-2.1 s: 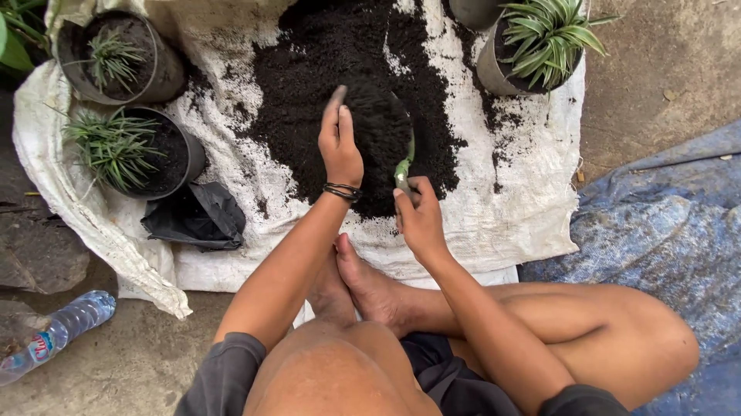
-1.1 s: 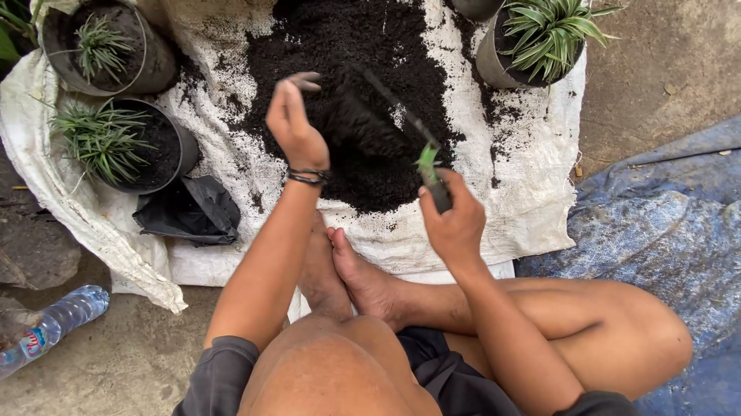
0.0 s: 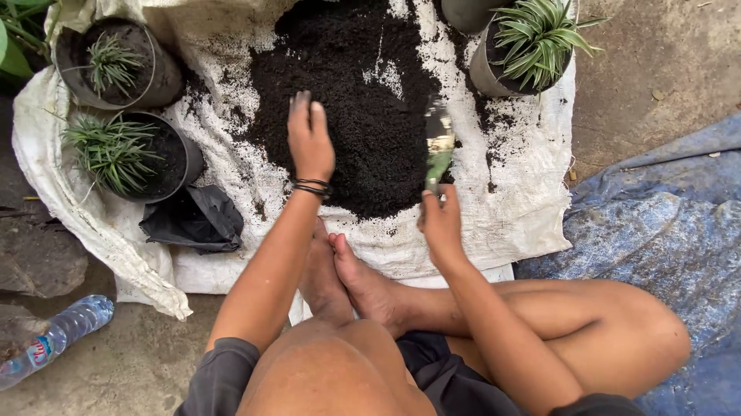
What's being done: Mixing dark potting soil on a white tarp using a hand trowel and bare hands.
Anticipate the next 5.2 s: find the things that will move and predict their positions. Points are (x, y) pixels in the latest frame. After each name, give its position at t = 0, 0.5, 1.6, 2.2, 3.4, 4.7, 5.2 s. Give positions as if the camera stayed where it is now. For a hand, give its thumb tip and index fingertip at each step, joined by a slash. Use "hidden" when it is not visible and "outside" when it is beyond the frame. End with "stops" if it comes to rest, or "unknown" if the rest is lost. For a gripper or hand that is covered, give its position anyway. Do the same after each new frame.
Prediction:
green hand trowel: (439, 153) (416, 144) (425, 165) (428, 150) (395, 160) (405, 159) (425, 118)
left hand: (318, 107)/(312, 95) (302, 101)/(318, 80) (306, 112)/(299, 95) (298, 115)/(307, 95) (322, 126)/(307, 97) (362, 135)/(344, 107) (309, 95)/(303, 75)
right hand: (425, 194)/(424, 189) (414, 194)/(419, 185) (416, 212)/(417, 207) (421, 205)/(429, 191) (378, 210)/(388, 199) (391, 199)/(392, 197) (417, 170)/(418, 168)

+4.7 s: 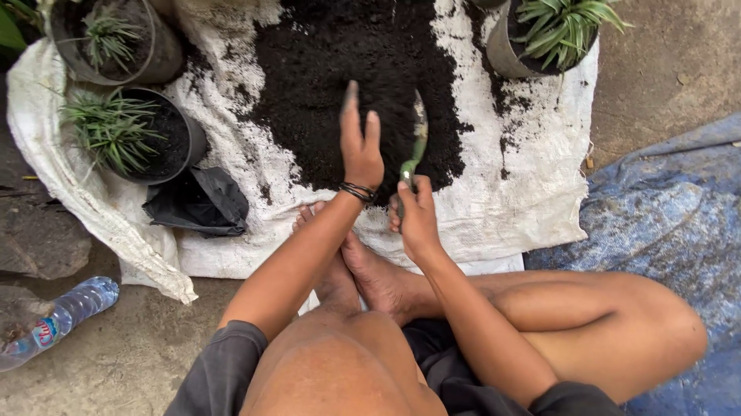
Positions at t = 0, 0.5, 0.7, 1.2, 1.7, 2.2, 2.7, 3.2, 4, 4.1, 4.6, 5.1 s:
green hand trowel: (418, 143) (442, 100) (418, 100) (443, 137) (425, 131) (411, 139) (438, 141) (459, 128) (451, 128) (436, 134) (459, 127) (439, 129)
left hand: (373, 116)/(355, 86) (318, 71)/(311, 49) (346, 56)/(342, 37) (300, 92)/(299, 71) (344, 94)/(336, 69) (351, 107)/(350, 80) (327, 105)/(319, 91) (294, 80)/(319, 76) (308, 79)/(318, 68) (340, 95)/(337, 80) (297, 85)/(301, 64) (315, 92)/(334, 68)
right hand: (401, 185)/(402, 183) (430, 156)/(432, 153) (412, 138)/(409, 140) (428, 182)/(428, 179) (407, 179)/(401, 177) (410, 188)/(410, 182) (423, 188)/(423, 184) (442, 171)/(447, 167) (443, 180)/(445, 176) (422, 184)/(420, 179) (450, 180)/(453, 174) (429, 191)/(436, 176)

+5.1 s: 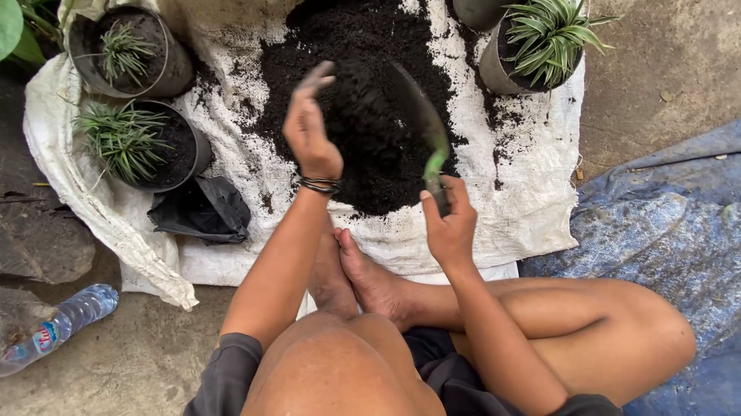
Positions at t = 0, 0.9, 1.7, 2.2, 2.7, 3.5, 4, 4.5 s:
green hand trowel: (434, 139) (456, 128) (444, 98) (423, 113) (418, 129) (415, 136) (408, 149) (421, 157)
left hand: (315, 103)/(334, 81) (283, 84)/(309, 69) (281, 58)/(292, 47) (294, 58)/(329, 56) (343, 90)/(361, 79) (334, 101)/(338, 72) (347, 115)/(344, 100) (338, 123)/(328, 105)
right hand: (425, 197)/(432, 184) (444, 183)/(449, 180) (436, 150)/(440, 144) (434, 165)/(437, 152) (418, 172)/(419, 167) (409, 196)/(415, 183) (400, 192)/(396, 191) (409, 199)/(410, 194)

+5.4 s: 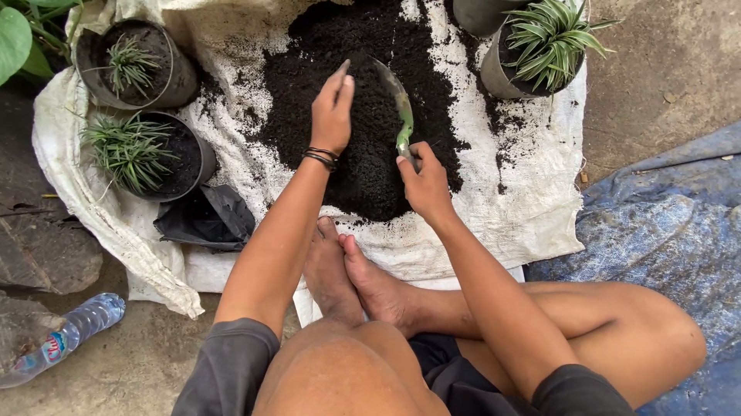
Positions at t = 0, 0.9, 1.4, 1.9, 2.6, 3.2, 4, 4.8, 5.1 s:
green hand trowel: (404, 113) (443, 130) (414, 142) (413, 148) (417, 148) (447, 132) (444, 162) (440, 160) (409, 204)
left hand: (350, 82)/(347, 64) (299, 102)/(314, 81) (332, 118)/(355, 100) (351, 127)/(340, 109) (350, 130)/(339, 111) (315, 113)/(316, 97) (316, 111)/(318, 96) (306, 121)/(315, 104) (345, 153)/(325, 135)
right hand: (403, 161)/(403, 159) (434, 186)/(439, 181) (405, 194)/(408, 189) (405, 191)/(399, 191) (405, 191)/(402, 191) (438, 188)/(440, 187) (426, 211)/(424, 207) (431, 215)/(427, 212) (391, 249)/(386, 252)

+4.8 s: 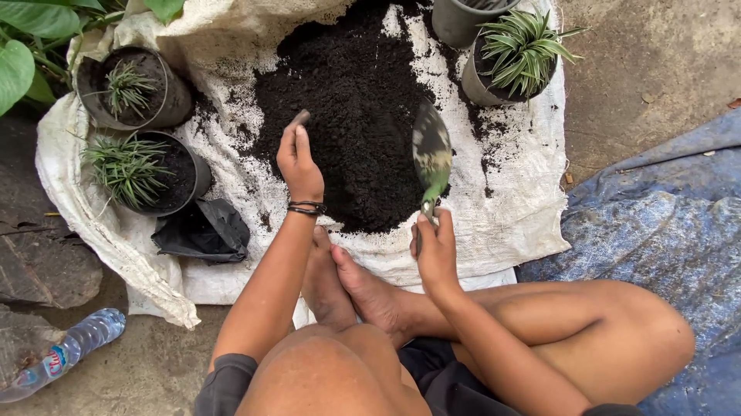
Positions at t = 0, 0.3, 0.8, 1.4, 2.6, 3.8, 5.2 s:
green hand trowel: (432, 163) (404, 207) (406, 177) (410, 161) (407, 116) (423, 153) (424, 152)
left hand: (299, 129)/(307, 113) (339, 159)/(318, 142) (329, 149)/(333, 120) (318, 124)/(336, 109) (336, 95)/(329, 82) (347, 131)/(336, 112) (314, 132)/(301, 115)
right hand: (425, 217)/(421, 215) (387, 252)/(383, 256) (399, 225)/(398, 221) (406, 205)/(410, 203) (407, 158)/(407, 158) (408, 197)/(408, 198) (414, 199)/(413, 198)

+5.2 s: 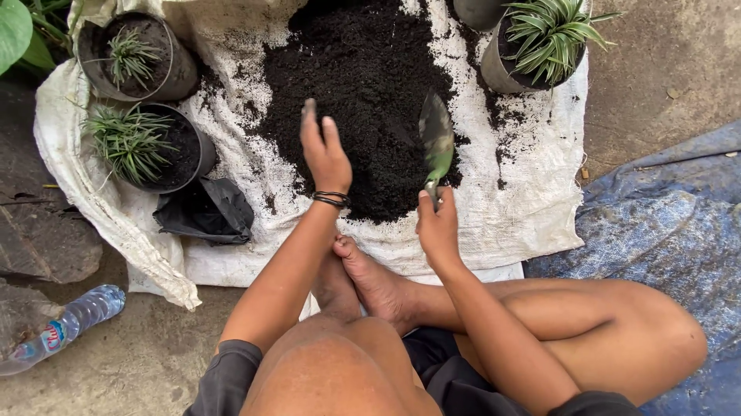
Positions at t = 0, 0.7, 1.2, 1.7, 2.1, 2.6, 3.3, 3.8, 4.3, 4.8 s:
green hand trowel: (438, 147) (432, 147) (443, 139) (415, 142) (423, 85) (429, 96) (420, 126) (440, 143) (416, 146) (415, 157)
left hand: (325, 119)/(312, 101) (338, 123)/(324, 106) (298, 116)/(284, 99) (319, 118)/(312, 93) (323, 80)/(313, 62) (343, 76)/(347, 67) (342, 100)/(353, 87) (336, 121)/(331, 107) (362, 113)/(362, 100) (372, 128)/(352, 108)
right hand: (424, 195)/(423, 193) (418, 194)/(418, 193) (431, 191)/(431, 191) (407, 192)/(412, 190) (435, 127)/(436, 128) (441, 135)/(442, 141) (424, 169)/(424, 173) (436, 190)/(434, 189) (410, 198)/(421, 188) (401, 204)/(403, 204)

